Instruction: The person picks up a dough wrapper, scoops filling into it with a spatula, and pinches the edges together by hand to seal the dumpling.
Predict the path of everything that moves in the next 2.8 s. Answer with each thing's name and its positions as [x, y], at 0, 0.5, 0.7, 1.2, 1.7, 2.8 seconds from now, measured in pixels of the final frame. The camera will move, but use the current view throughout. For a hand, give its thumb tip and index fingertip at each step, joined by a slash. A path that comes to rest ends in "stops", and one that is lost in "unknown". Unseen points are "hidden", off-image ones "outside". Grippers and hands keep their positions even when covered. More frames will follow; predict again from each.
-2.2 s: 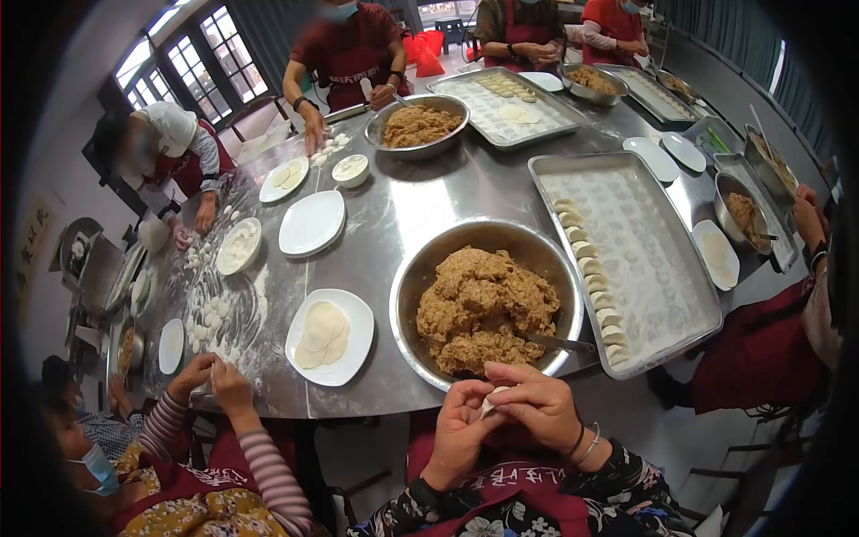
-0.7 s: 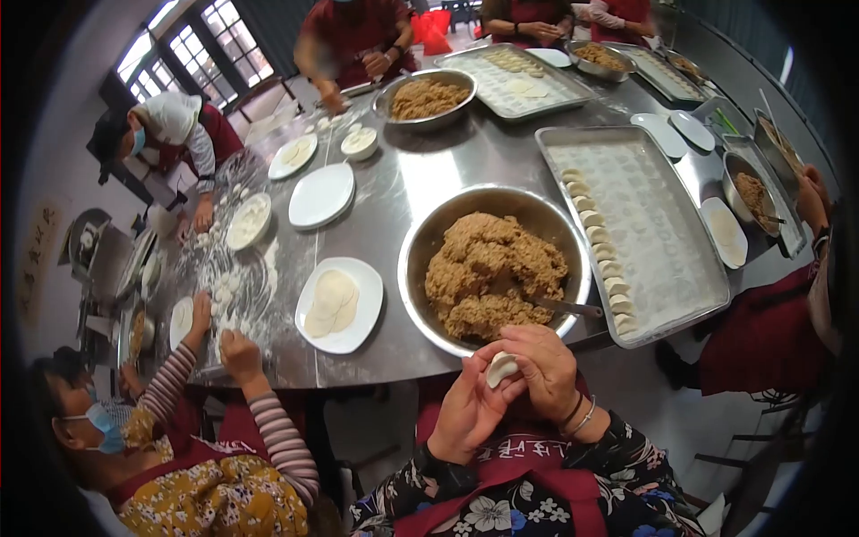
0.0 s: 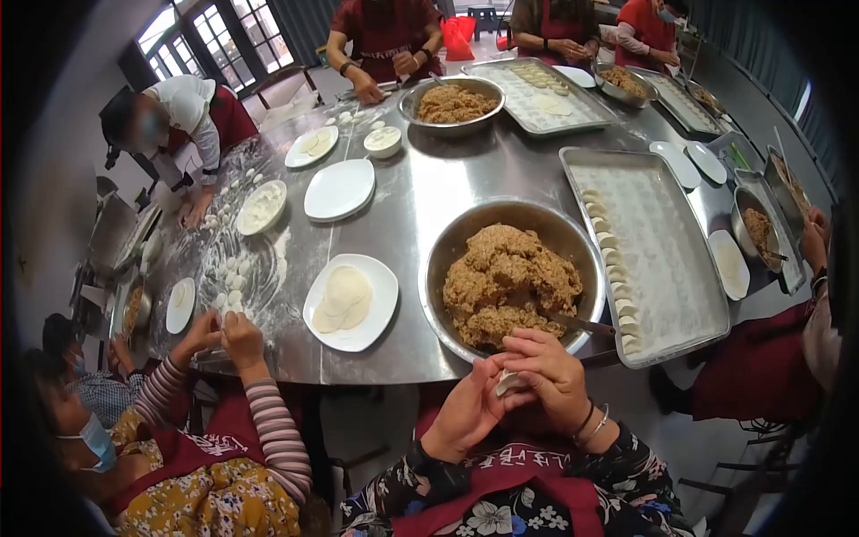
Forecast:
hand-pleated white dumpling: [509, 383] [509, 392] [513, 390] [525, 386] [537, 382] [554, 384]
left hand: [477, 357]/[521, 353] [492, 363]/[533, 364] [495, 364]/[532, 368] [505, 371]/[533, 374] [503, 360]/[542, 361] [516, 359]/[554, 352]
right hand: [519, 377]/[510, 361] [521, 389]/[510, 380] [517, 394]/[508, 390] [511, 412]/[507, 403] [541, 384]/[530, 366] [554, 398]/[550, 365]

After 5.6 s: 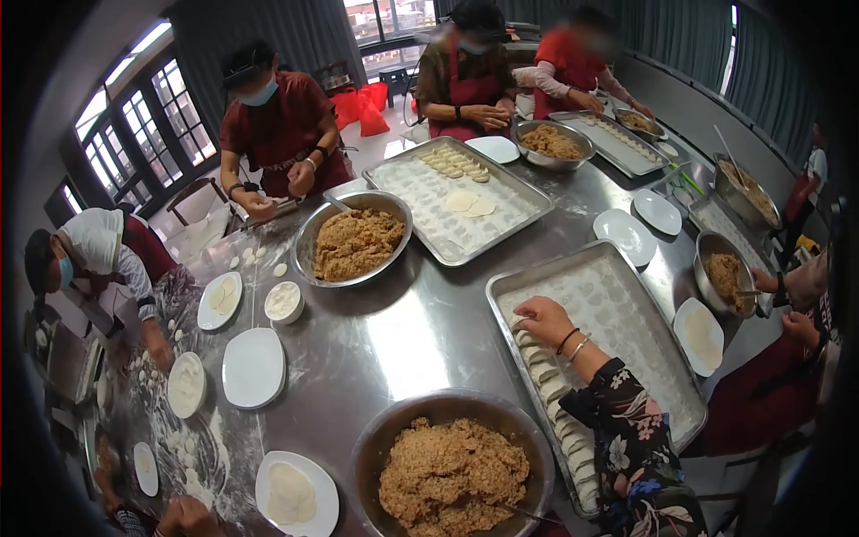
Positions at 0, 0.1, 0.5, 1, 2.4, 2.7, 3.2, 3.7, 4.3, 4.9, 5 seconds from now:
hand-pleated white dumpling: hidden [519, 321] [541, 317] outside outside outside outside outside outside stops

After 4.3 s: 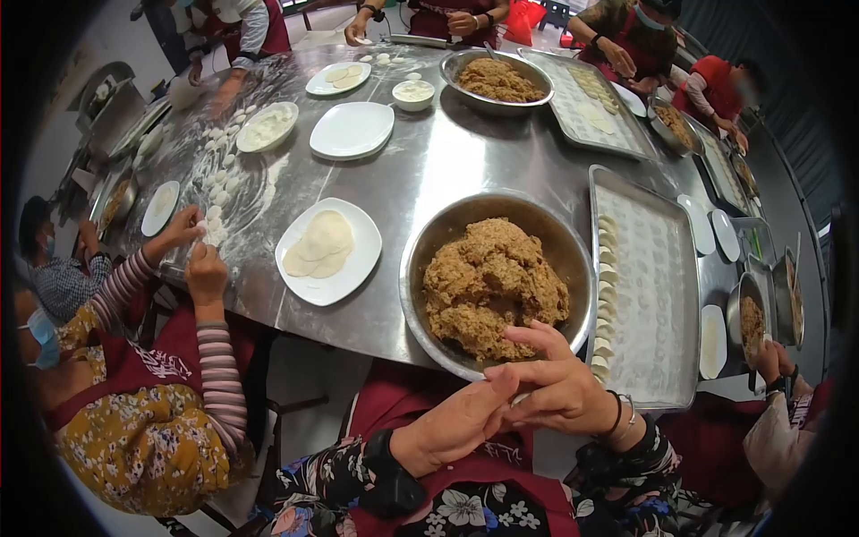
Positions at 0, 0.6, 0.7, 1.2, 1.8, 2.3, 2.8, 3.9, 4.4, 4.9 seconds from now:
hand-pleated white dumpling: [518, 400] [523, 407] [524, 398] [520, 400] [525, 399] [513, 404] [554, 402] hidden hidden [600, 216]
left hand: [499, 363]/[541, 386] [495, 355]/[550, 372] [494, 354]/[551, 368] [497, 352]/[550, 362] [501, 356]/[552, 361] [515, 360]/[550, 369] [567, 354]/[575, 349] unknown
right hand: [517, 428]/[514, 418] [530, 411]/[524, 389] [534, 408]/[529, 382] [535, 399]/[533, 388] [538, 415]/[549, 365] [548, 411]/[552, 383] [582, 403]/[584, 374] unknown

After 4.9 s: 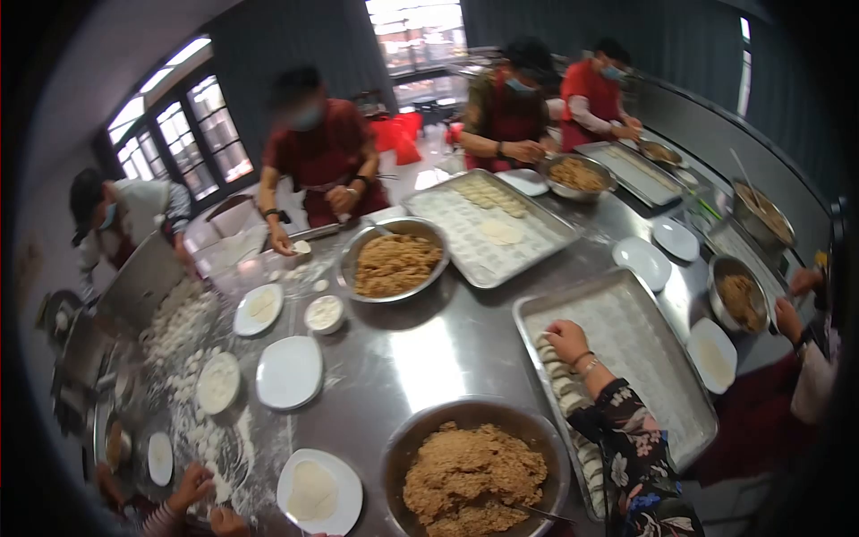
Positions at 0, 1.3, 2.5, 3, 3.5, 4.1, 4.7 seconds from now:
left hand: outside/[322, 535] outside outside outside outside outside outside
right hand: [547, 335]/[549, 334] outside outside outside outside outside outside

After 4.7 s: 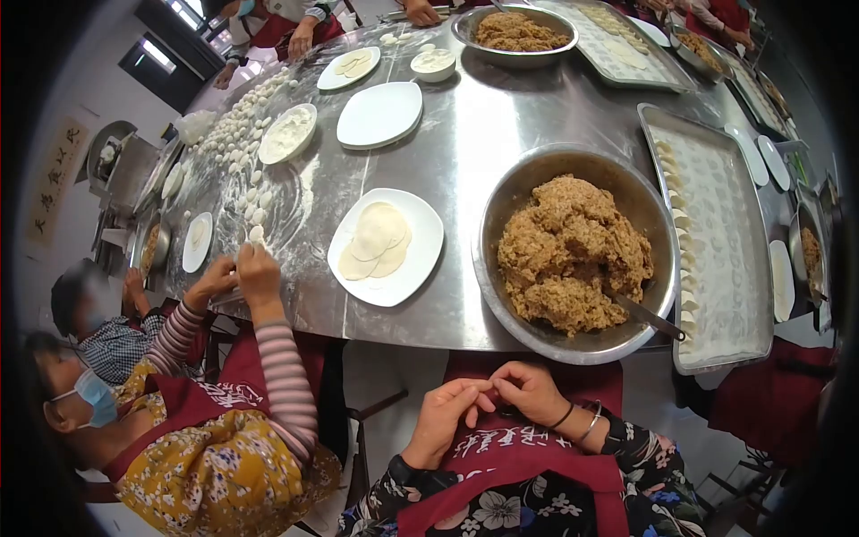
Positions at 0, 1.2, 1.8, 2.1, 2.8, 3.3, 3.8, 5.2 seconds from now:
left hand: [474, 389]/[488, 385] [472, 410]/[462, 397] [453, 405]/[443, 396] [453, 400]/[446, 396] [461, 397]/[456, 398] [430, 382]/[433, 392] [425, 387]/[418, 375] [463, 392]/[465, 383]
right hand: [496, 383]/[491, 384] [474, 394]/[477, 398] [454, 396]/[453, 396] [457, 396]/[455, 395] [463, 383]/[458, 382] [484, 366]/[471, 379] [482, 377]/[474, 372] [474, 391]/[464, 377]

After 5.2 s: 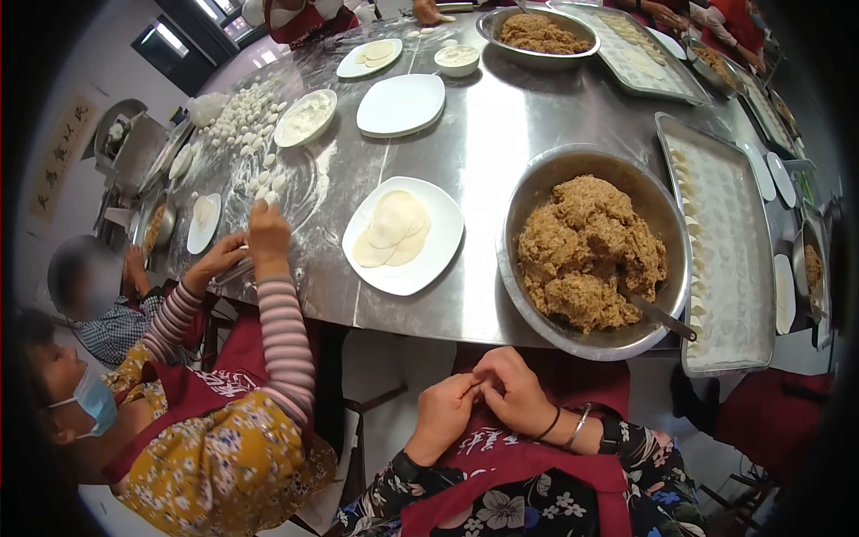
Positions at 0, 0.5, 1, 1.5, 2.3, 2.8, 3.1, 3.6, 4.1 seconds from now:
left hand: [477, 385]/[479, 377] [464, 383]/[471, 373] [453, 384]/[463, 375] [451, 383]/[459, 373] [445, 380]/[448, 373] [453, 379]/[456, 377] [415, 372]/[416, 374] [426, 379]/[425, 377] [450, 378]/[449, 377]
right hand: [489, 385]/[481, 370] [486, 390]/[468, 361] [482, 401]/[464, 359] [480, 403]/[463, 360] [474, 407]/[446, 379] [479, 388]/[471, 374] [478, 392]/[468, 380] stops

